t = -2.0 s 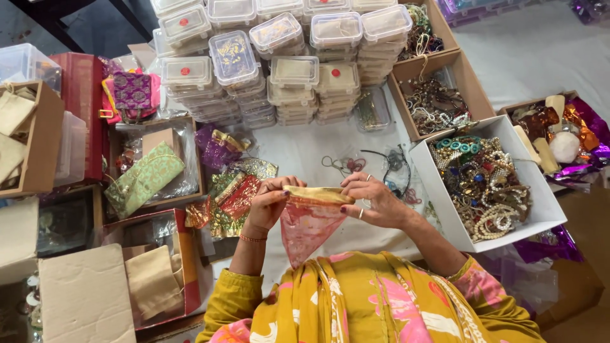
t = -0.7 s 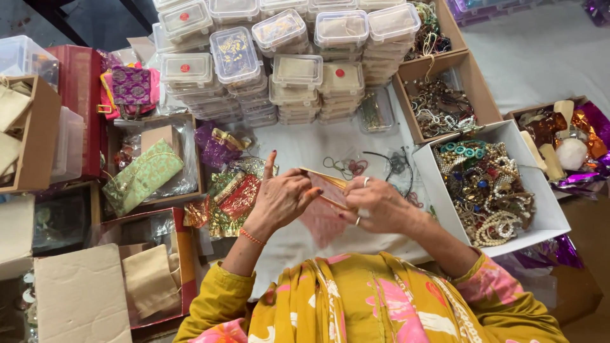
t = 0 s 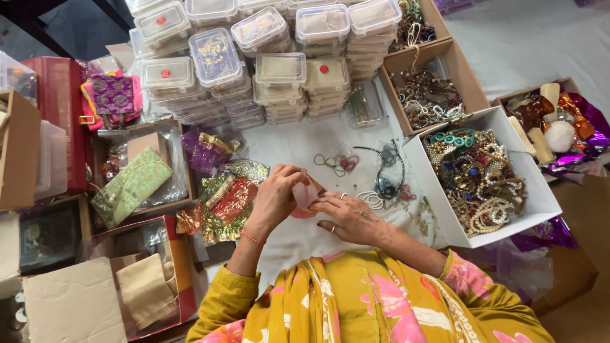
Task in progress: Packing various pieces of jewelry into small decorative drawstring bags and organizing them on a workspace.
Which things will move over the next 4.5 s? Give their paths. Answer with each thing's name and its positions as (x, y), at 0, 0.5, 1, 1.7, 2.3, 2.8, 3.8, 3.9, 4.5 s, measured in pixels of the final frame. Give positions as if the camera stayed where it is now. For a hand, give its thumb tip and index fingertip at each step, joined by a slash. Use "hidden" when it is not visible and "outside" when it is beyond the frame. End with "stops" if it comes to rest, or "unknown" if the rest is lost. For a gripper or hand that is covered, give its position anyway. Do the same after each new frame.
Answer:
small clear plastic bag: hidden hidden hidden (172, 184) (244, 177) (300, 194) stops
thin white bead strand: (370, 200) (370, 200) (370, 200) hidden hidden (354, 196) (364, 194) (363, 190) (355, 204)
left hand: (295, 191)/(305, 182) (324, 188)/(318, 166) (232, 173)/(233, 166) (174, 177)/(171, 177) (263, 178)/(248, 169) (315, 217)/(317, 206) (314, 206)/(317, 197) (319, 206)/(321, 193) (308, 208)/(308, 195)
right hand: (321, 225)/(315, 209) (341, 218)/(338, 208) (340, 206)/(339, 198) (343, 204)/(342, 198) (344, 203)/(342, 197) (348, 194)/(349, 188) (379, 181)/(377, 181) (372, 186)/(368, 187) (370, 198)/(376, 192)

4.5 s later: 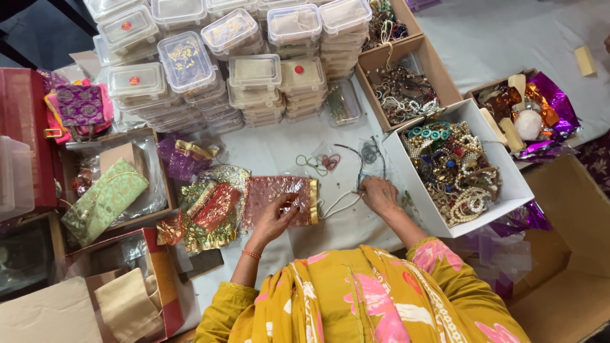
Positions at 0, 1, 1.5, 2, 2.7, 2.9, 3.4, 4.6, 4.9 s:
multi-strand pearl and gold necklace: (417, 147) (429, 145) (449, 140) (375, 191) (259, 185) (278, 191) (343, 221) (302, 200) (303, 199)
left hand: (297, 208)/(296, 196) (291, 203)/(290, 191) (293, 193)/(294, 177) (347, 215)/(352, 191) (250, 187)/(252, 181) (271, 192)/(274, 187) (355, 247)/(360, 223) (292, 178)/(309, 183) (290, 172)/(308, 177)
right hand: (358, 195)/(364, 189) (425, 148)/(428, 143) (456, 134)/(454, 126) (343, 214)/(337, 203) (373, 181)/(369, 180) (371, 181)/(367, 177) (338, 211)/(333, 202) (316, 163)/(312, 159) (310, 187)/(291, 194)

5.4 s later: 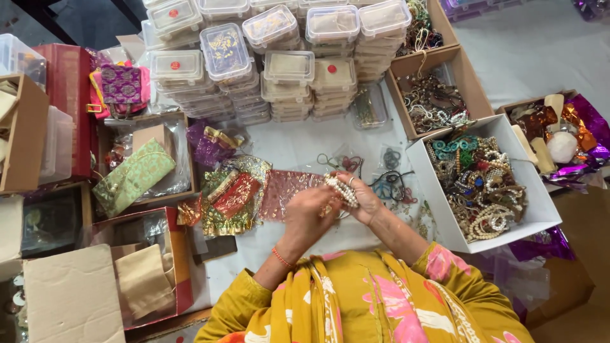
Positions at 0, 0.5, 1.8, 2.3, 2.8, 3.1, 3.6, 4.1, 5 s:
multi-strand pearl and gold necklace: (337, 192) (304, 194) (351, 198) (351, 200) (352, 201) (350, 198) (336, 204) (336, 207) (331, 193)
left hand: (338, 205)/(335, 193) (284, 176)/(299, 169) (319, 210)/(311, 201) (330, 183)/(331, 165) (320, 182)/(314, 182) (317, 197)/(319, 191) (305, 192)/(313, 191) (328, 187)/(308, 176) (301, 188)/(309, 182)
right hand: (342, 175)/(334, 173) (323, 191)/(319, 186) (356, 184)/(345, 185) (355, 186)/(346, 188) (358, 189)/(349, 187) (354, 184)/(343, 186) (338, 195)/(329, 190) (334, 198)/(325, 191) (332, 182)/(324, 176)

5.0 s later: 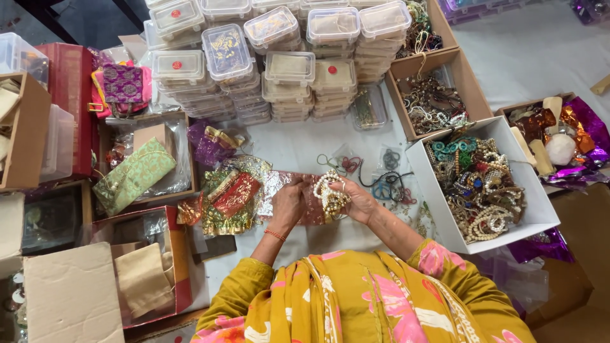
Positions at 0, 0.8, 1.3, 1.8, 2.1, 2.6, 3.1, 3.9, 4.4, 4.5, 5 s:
multi-strand pearl and gold necklace: (331, 194) (318, 190) (316, 194) (320, 207) (322, 211) (327, 194) (322, 198) (328, 201) (332, 209) stops
small clear plastic bag: (297, 194) (312, 195) (315, 196) (317, 206) (315, 199) (325, 189) (322, 194) (326, 196) (331, 195) (331, 194) (332, 205)
left hand: (300, 189)/(308, 184) (306, 201)/(307, 171) (309, 201)/(313, 174) (302, 214)/(326, 192) (278, 176)/(295, 157) (312, 194)/(317, 183) (307, 193)/(312, 189) (299, 187)/(303, 183) (321, 199)/(323, 182) (316, 196)/(320, 185) (321, 202)/(326, 189)
right hand: (332, 184)/(323, 178) (329, 197)/(323, 168) (337, 180)/(334, 165) (328, 221)/(319, 191) (332, 195)/(326, 199) (347, 179)/(342, 178) (348, 190)/(340, 187) (354, 185)/(343, 187) (351, 178)/(341, 182) (351, 176)/(340, 180) (339, 195)/(333, 190)

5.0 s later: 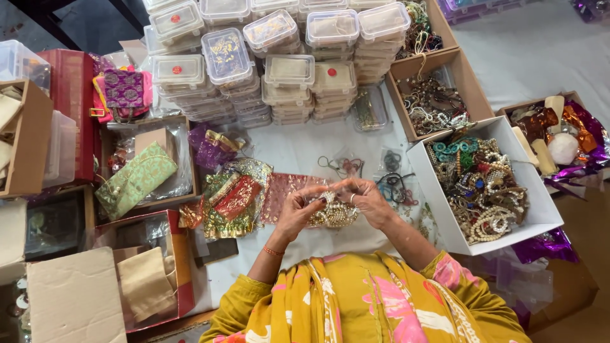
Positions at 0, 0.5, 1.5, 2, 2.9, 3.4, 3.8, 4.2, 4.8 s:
red sheer drawstring pouch with gold trim: (295, 199) (295, 199) (295, 199) (296, 198) (291, 190) (298, 183) (298, 178) (303, 182) (330, 195)
multi-strand pearl and gold necklace: (333, 212) (329, 211) (331, 192) (354, 180) (342, 197) (340, 201) (344, 200) (339, 199) hidden
small clear plastic bag: (333, 205) (329, 208) (331, 192) (354, 180) (342, 197) (340, 201) (344, 200) (339, 199) hidden
left hand: (322, 203)/(326, 190) (315, 200)/(316, 201) (319, 195)/(320, 183) (329, 200)/(329, 195) (312, 198)/(313, 189) (317, 204)/(317, 181) (323, 211)/(334, 185) (337, 214)/(347, 185) (329, 211)/(331, 181)
right hand: (340, 195)/(334, 190) (349, 203)/(336, 203) (343, 198)/(339, 185) (359, 180)/(358, 171) (347, 194)/(344, 189) (338, 199)/(341, 193) (345, 193)/(343, 187) (342, 199)/(338, 188) (347, 199)/(340, 191)

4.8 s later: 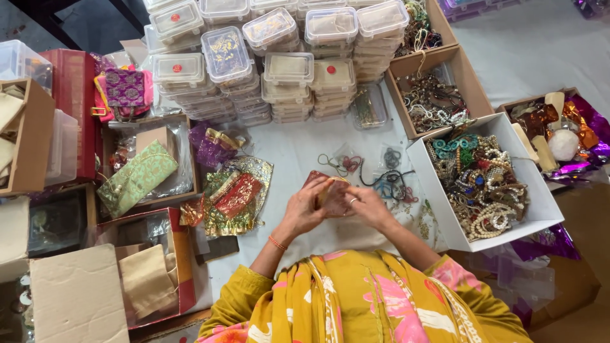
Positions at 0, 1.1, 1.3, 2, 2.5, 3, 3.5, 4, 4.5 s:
red sheer drawstring pouch with gold trim: (329, 193) (332, 196) (332, 196) (331, 198) (329, 198) (331, 196) (336, 206) (324, 211) (309, 201)
left hand: (329, 209)/(330, 179) (311, 194)/(301, 171) (338, 217)/(332, 191) (309, 181)/(291, 170) (303, 178)/(298, 162) (320, 190)/(320, 170) (332, 226)/(339, 201) (319, 200)/(327, 189) (302, 185)/(309, 188)
right hand: (347, 197)/(339, 190) (357, 185)/(360, 169) (343, 207)/(339, 183) (346, 185)/(353, 168) (363, 178)/(360, 175) (352, 196)/(346, 188) (350, 194)/(343, 188) (356, 205)/(337, 193) (326, 222)/(318, 200)

